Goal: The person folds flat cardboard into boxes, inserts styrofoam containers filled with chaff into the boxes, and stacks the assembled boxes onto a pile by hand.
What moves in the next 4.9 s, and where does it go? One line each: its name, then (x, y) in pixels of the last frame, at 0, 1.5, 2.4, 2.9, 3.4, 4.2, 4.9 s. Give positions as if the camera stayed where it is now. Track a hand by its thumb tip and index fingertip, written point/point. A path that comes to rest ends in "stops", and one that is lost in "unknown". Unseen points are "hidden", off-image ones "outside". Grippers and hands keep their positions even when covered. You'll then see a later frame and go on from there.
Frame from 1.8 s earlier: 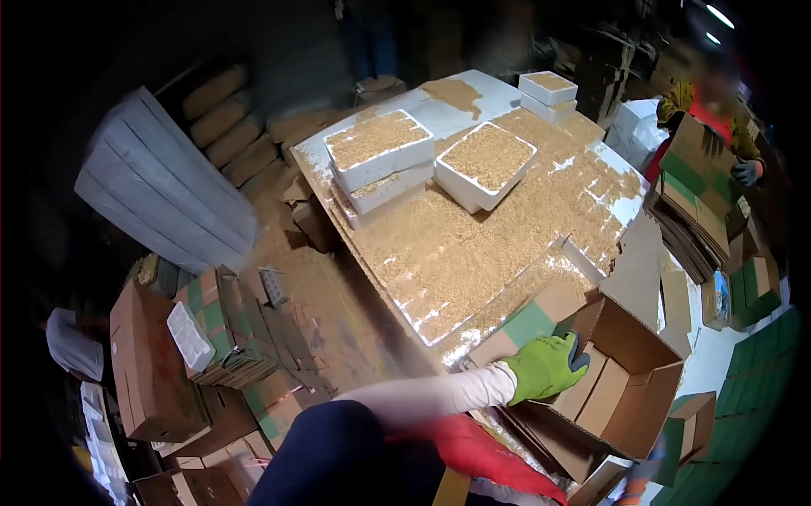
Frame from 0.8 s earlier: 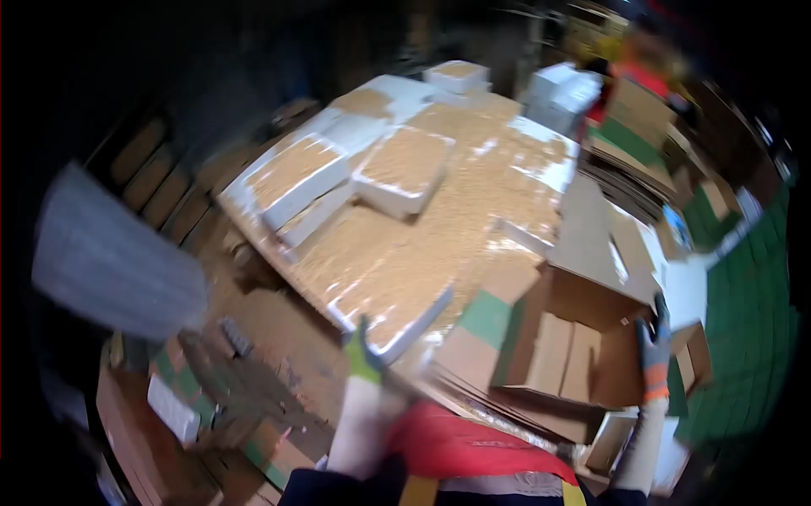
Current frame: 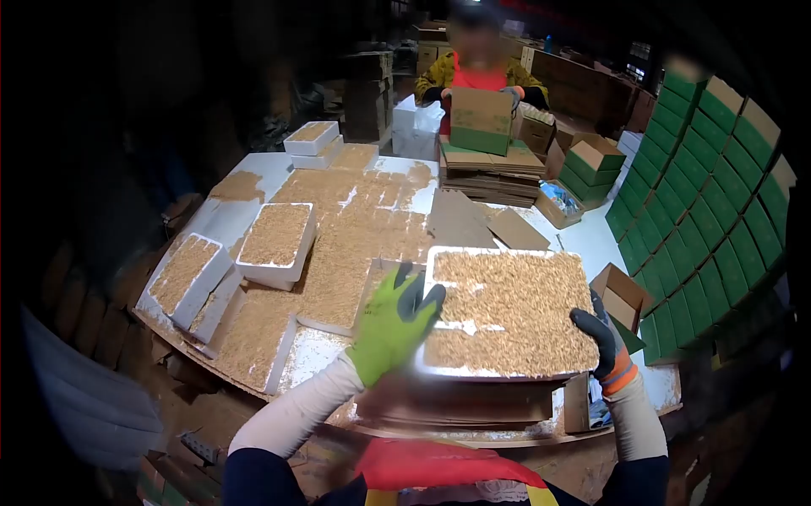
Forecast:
green and brown cardboard box: (479, 383) (479, 383) (479, 383) (479, 383) (476, 340) (470, 348) (610, 289)
white foam container of chaff: (507, 312) (471, 359) (471, 359) hidden hidden hidden hidden
flat cardboard sheet: hidden (460, 273) (457, 228) (490, 343) (476, 338) (472, 347) (607, 293)
left hand: (434, 306)/(429, 277) (409, 267)/(407, 266) (406, 245)/(406, 231) (427, 383)/(437, 380) (425, 386)/(460, 354) (425, 348)/(416, 326) (600, 277)/(596, 271)
right hand: (575, 339)/(572, 302) (622, 383)/(628, 380) (622, 384)/(624, 387) (593, 332)/(597, 319) (525, 359)/(523, 335) (522, 357)/(538, 340) (629, 333)/(628, 328)

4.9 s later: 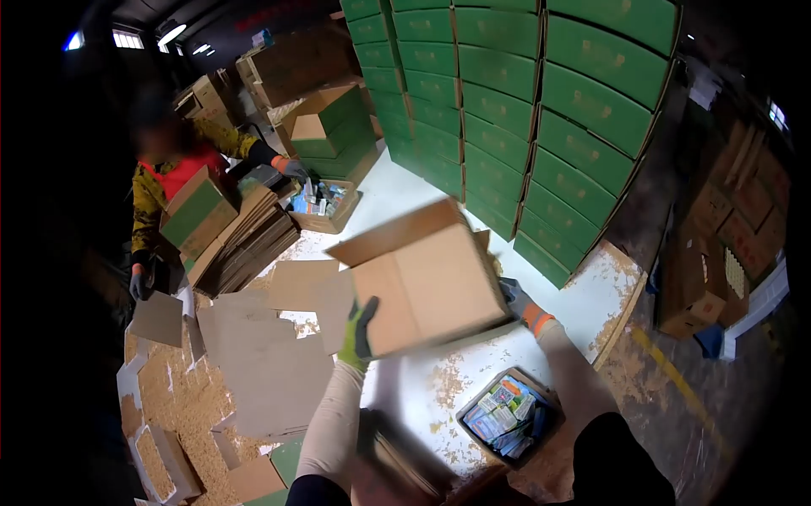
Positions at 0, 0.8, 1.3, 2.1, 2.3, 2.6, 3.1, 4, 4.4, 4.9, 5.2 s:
green and brown cardboard box: (418, 281) (414, 318) stops
green and brown cardboard box: (272, 474) (272, 474) outside outside outside outside outside outside outside outside outside
white foam container of chaff: (161, 464) (161, 464) (161, 464) (161, 464) (161, 464) (161, 464) (161, 464) (161, 464) (161, 464) (142, 453) (219, 497)
flat cardboard sheet: (418, 288) (424, 324) stops
left hand: (372, 303)/(371, 289) (310, 423)/(298, 395) outside unknown
right hand: (499, 292)/(495, 282) (550, 286)/(543, 280) outside/(390, 477) (195, 494)/(188, 470) (195, 485)/(185, 460) outside (252, 459)/(221, 421) (183, 457)/(158, 425) (163, 477)/(176, 464) (139, 451)/(153, 444) outside/(233, 464)

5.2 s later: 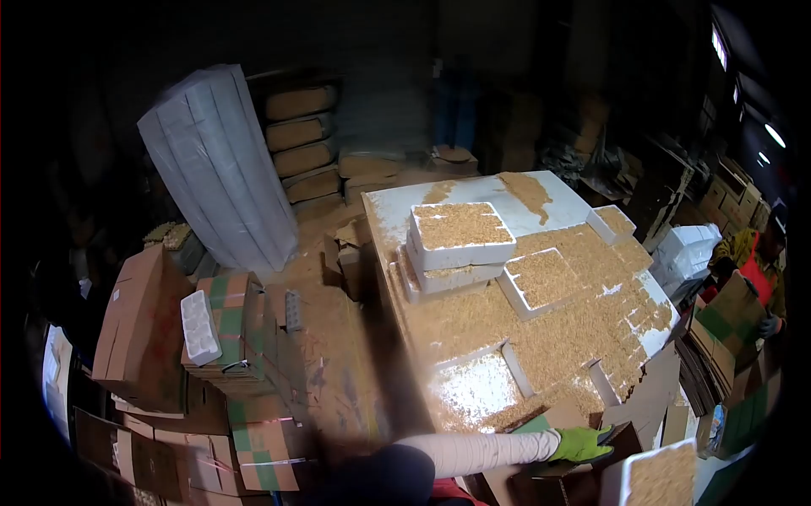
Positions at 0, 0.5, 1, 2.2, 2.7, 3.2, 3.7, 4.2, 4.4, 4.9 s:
green and brown cardboard box: (577, 468) (550, 489) outside outside outside outside (621, 500) hidden hidden hidden
green and brown cardboard box: (662, 494) (662, 494) (662, 494) (662, 494) (662, 494) (662, 494) (662, 494) (662, 494) (662, 494) (599, 501)
white foam container of chaff: (655, 478) (609, 486) (586, 504) (560, 505) hidden hidden hidden hidden hidden hidden
flat cardboard sheet: hidden hidden (652, 414) (667, 392) outside outside outside hidden hidden hidden
left hand: (605, 454)/(609, 424) (613, 455)/(611, 450) (602, 462)/(609, 447) (646, 371)/(645, 366) outside (597, 471)/(611, 460) (613, 476)/(610, 476) unknown
right hand: outside/(682, 498) outside/(652, 501) outside/(622, 502) unknown

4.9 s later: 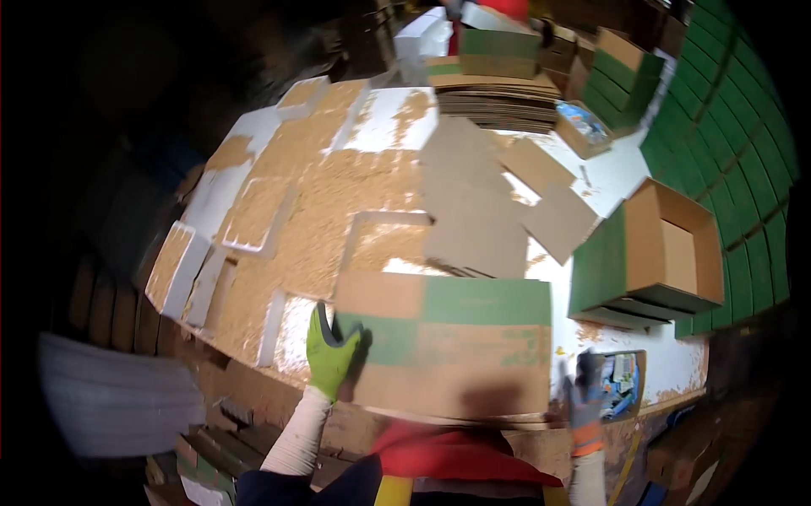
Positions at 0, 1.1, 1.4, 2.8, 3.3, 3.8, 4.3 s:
green and brown cardboard box: (441, 348) (357, 367) (379, 366) (439, 323) (429, 347) (440, 344) (449, 362)
white foam container of chaff: (304, 259) (304, 259) (304, 259) (304, 259) (304, 259) (302, 249) (387, 258)
left hand: (370, 336)/(344, 314) (423, 466)/(434, 441) (365, 353)/(380, 328) (342, 373)/(309, 306) (308, 299)/(303, 304) (283, 265)/(297, 264) (270, 277)/(306, 259)
right hand: (575, 386)/(594, 362) (430, 244)/(439, 207) (419, 240)/(421, 193) (520, 385)/(526, 345) (493, 320)/(504, 269) (503, 311)/(519, 269) (533, 303)/(529, 263)

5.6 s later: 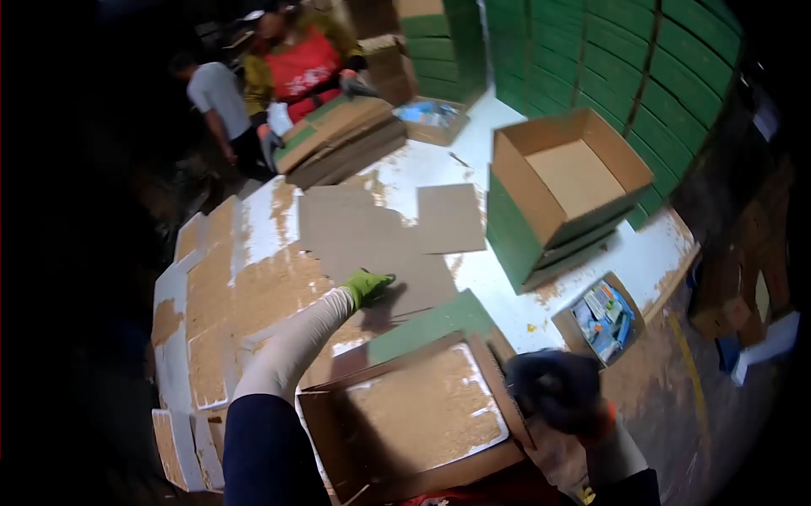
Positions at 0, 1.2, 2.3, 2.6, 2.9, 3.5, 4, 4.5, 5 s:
green and brown cardboard box: (412, 417) (412, 417) (453, 184) (567, 146) (575, 144) (564, 146) stops
green and brown cardboard box: (424, 329) (424, 329) (424, 329) (424, 329) (424, 329) (363, 435) (304, 433) (322, 444) (320, 421)
flat cardboard sheet: (399, 278) (367, 472) (468, 163) (590, 140) stops
left hand: (393, 281)/(383, 287) (403, 487)/(420, 465) (386, 252)/(433, 225) (534, 158)/(521, 162) (520, 157)/(522, 173) (350, 494)/(292, 468) (324, 455)/(285, 424) (315, 469)/(307, 442) (327, 443)/(314, 407)
right hand: (528, 390)/(523, 366) (528, 364)/(523, 351) (680, 156)/(673, 132) (623, 188)/(612, 179) (620, 193)/(620, 182) (494, 398)/(522, 359) (354, 348)/(361, 317) (286, 368)/(268, 328) (363, 422)/(339, 371)

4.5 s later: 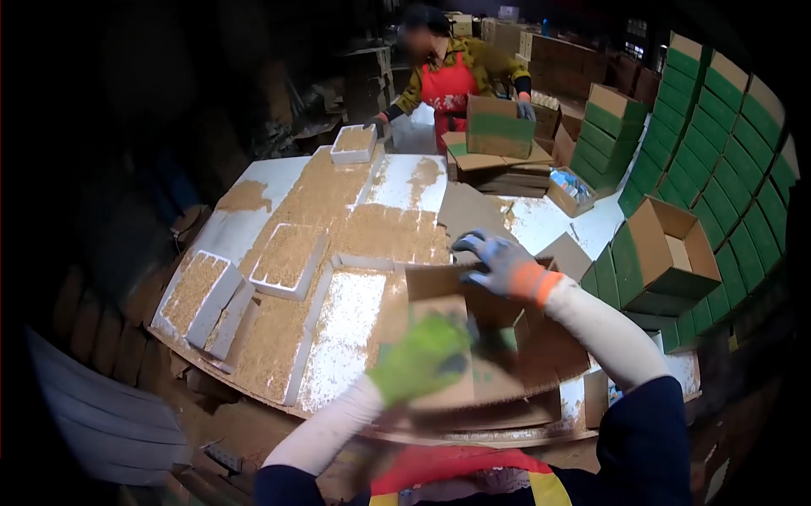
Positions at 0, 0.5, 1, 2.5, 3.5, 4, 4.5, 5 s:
green and brown cardboard box: (492, 335) (484, 324) (488, 346) (445, 368) (474, 368) stops
white foam container of chaff: (196, 293) (196, 293) (196, 293) (269, 282) (471, 374) (439, 388) stops
flat cardboard sheet: hidden hidden hidden hidden (466, 231) (487, 235) (471, 236) (505, 328)
left hand: (452, 361)/(462, 336) (471, 346)/(480, 313) (456, 342)/(403, 316) (413, 369)/(421, 346) (397, 301)/(399, 295) (463, 266)/(468, 263) (415, 235)/(425, 230) (428, 342)/(435, 334)
right hand: (474, 277)/(476, 246) (515, 337)/(505, 300) (545, 288)/(542, 291) (270, 269)/(286, 253) (502, 363)/(526, 363) (649, 348)/(649, 345) (639, 378)/(638, 380) (601, 337)/(606, 322)

